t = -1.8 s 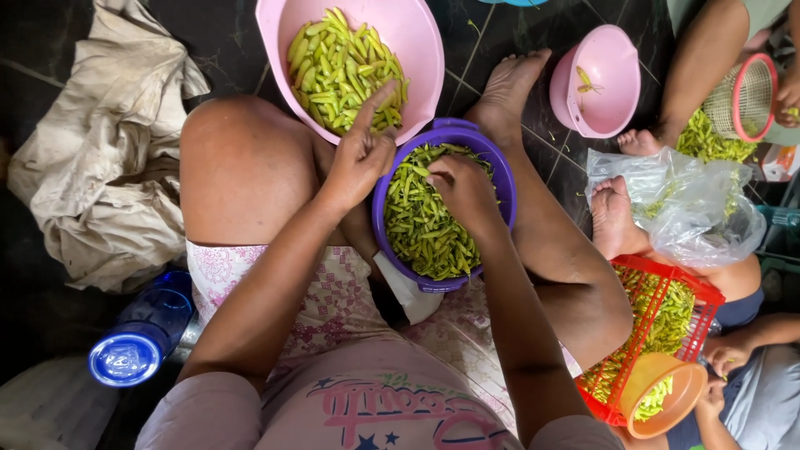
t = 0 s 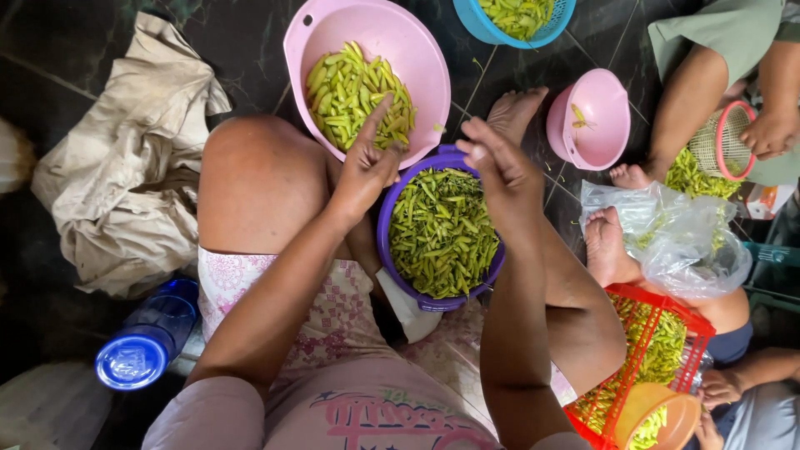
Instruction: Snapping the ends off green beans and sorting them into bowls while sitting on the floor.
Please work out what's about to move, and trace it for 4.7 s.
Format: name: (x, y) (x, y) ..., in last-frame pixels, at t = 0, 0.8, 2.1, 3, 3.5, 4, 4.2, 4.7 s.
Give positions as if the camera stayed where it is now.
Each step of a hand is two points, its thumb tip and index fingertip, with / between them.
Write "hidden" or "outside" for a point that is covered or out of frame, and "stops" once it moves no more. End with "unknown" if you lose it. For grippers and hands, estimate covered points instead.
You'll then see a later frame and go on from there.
green bean: hidden hidden (411, 184) (417, 205) (421, 207) hidden hidden hidden
left hand: (397, 149)/(389, 99) (390, 150)/(389, 106) (421, 190)/(438, 168) (418, 205)/(432, 161) (420, 208)/(428, 157) (414, 208)/(418, 152) (410, 205)/(417, 157) (408, 199)/(415, 157)
right hand: (479, 151)/(479, 118) (436, 189)/(426, 176) (428, 180)/(431, 165) (455, 208)/(449, 202) (438, 195)/(434, 189) (519, 133)/(520, 117) (477, 120)/(532, 85) (478, 176)/(476, 156)

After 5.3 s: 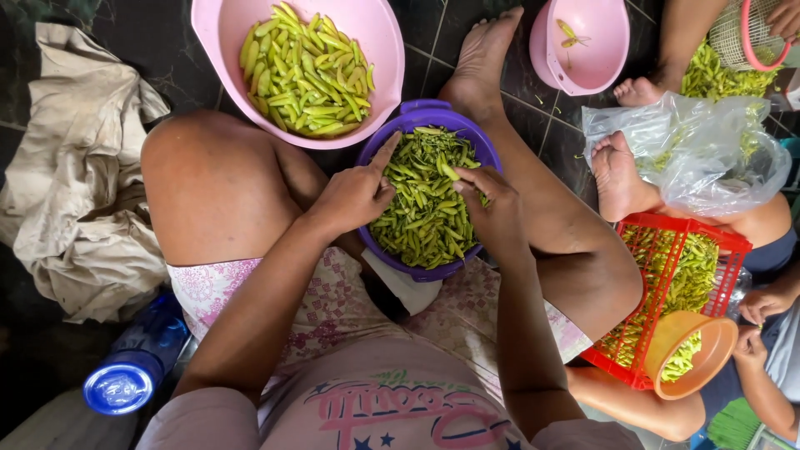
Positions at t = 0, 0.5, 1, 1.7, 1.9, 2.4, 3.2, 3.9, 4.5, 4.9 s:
green bean: (449, 172) (398, 180) (392, 189) (401, 194) (387, 181) (387, 179) (391, 184) (396, 191) (398, 189) hidden
green bean: hidden hidden hidden hidden hidden hidden (403, 172) (398, 180) (405, 179) (371, 87)
left hand: (384, 182)/(393, 133) (391, 186)/(407, 146) (389, 186)/(402, 171) (393, 193)/(403, 192) (384, 185)/(399, 184) (381, 179)/(403, 161) (386, 185)/(403, 152) (389, 189)/(400, 162) stops
right hand: (458, 180)/(453, 164) (414, 183)/(408, 175) (407, 189)/(403, 187) (418, 194)/(415, 190) (465, 169)/(461, 157) (428, 181)/(421, 171) (413, 176)/(410, 161) (405, 180)/(405, 180) (402, 193)/(400, 163) (425, 112)/(431, 68)

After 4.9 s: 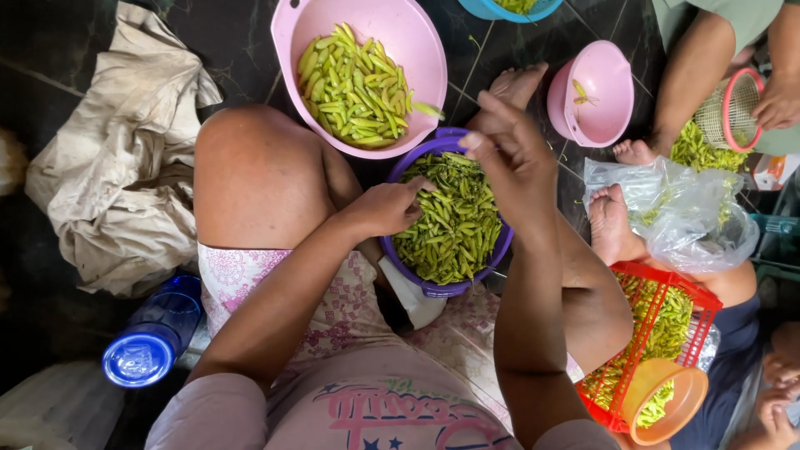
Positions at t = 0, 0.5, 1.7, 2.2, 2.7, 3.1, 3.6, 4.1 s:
left hand: (416, 206)/(426, 178) (409, 204)/(422, 174) (416, 207)/(428, 182) (421, 206)/(418, 223) (417, 204)/(417, 199) (414, 205)/(416, 195) (413, 203)/(414, 192) (411, 201)/(414, 187)
right hand: (470, 139)/(483, 102) (460, 197)/(451, 186) (430, 198)/(432, 197) (445, 197)/(444, 197) (458, 203)/(461, 203) (448, 205)/(452, 199) (443, 211)/(440, 200) (436, 201)/(431, 190)

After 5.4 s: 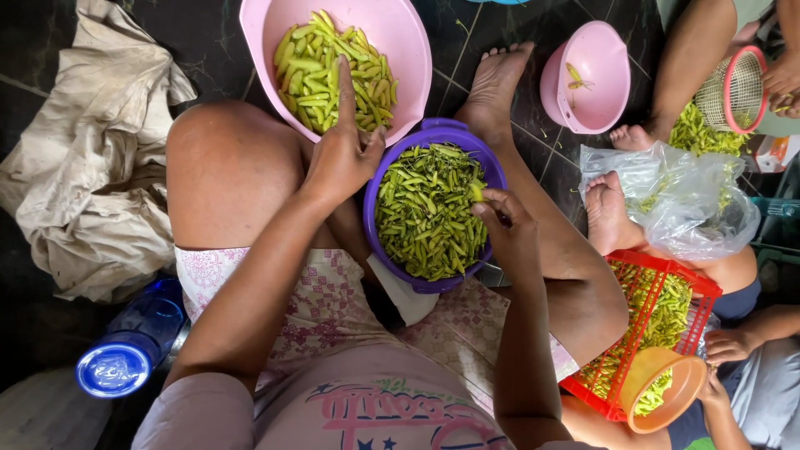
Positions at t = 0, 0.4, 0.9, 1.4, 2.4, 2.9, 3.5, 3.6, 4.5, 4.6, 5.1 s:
green bean: (476, 193) (430, 200) (435, 201) (435, 214) hidden hidden hidden hidden hidden hidden hidden
left hand: (373, 132)/(333, 66) (420, 189)/(426, 173) (419, 192)/(429, 175) (415, 210)/(436, 194) (377, 138)/(375, 83) (406, 160)/(411, 122) (413, 175)/(412, 163) (412, 175)/(413, 164) (384, 149)/(394, 150) (379, 145)/(392, 143) (368, 138)/(385, 130)
right hand: (477, 210)/(480, 195) (446, 204)/(444, 193) (450, 202)/(448, 197) (446, 215)/(440, 220) (473, 183)/(468, 175) (461, 194)/(456, 180) (429, 180)/(424, 164) (430, 179)/(425, 164) (462, 161)/(458, 142) (450, 163)/(444, 151) (394, 175)/(400, 166)

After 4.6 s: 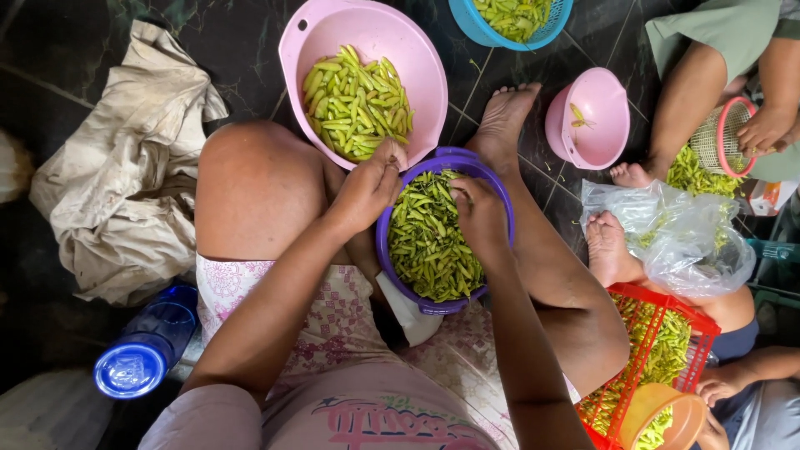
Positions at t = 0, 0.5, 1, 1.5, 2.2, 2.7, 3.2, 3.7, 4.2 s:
green bean: hidden hidden hidden hidden (435, 213) (442, 219) (410, 170) hidden hidden
left hand: (392, 168)/(404, 167) (383, 161)/(399, 154) (380, 160)/(395, 151) (390, 167)/(392, 176) (427, 211)/(437, 198) (428, 214)/(442, 208) (402, 179)/(413, 179) (381, 159)/(396, 147) (387, 168)/(403, 144)
right hand: (457, 188)/(452, 176) (403, 197)/(408, 189) (452, 172)/(446, 164) (458, 195)/(461, 176) (449, 216)/(451, 208) (462, 210)/(465, 212) (442, 199)/(432, 187) (434, 199)/(432, 194) (418, 209)/(419, 194)

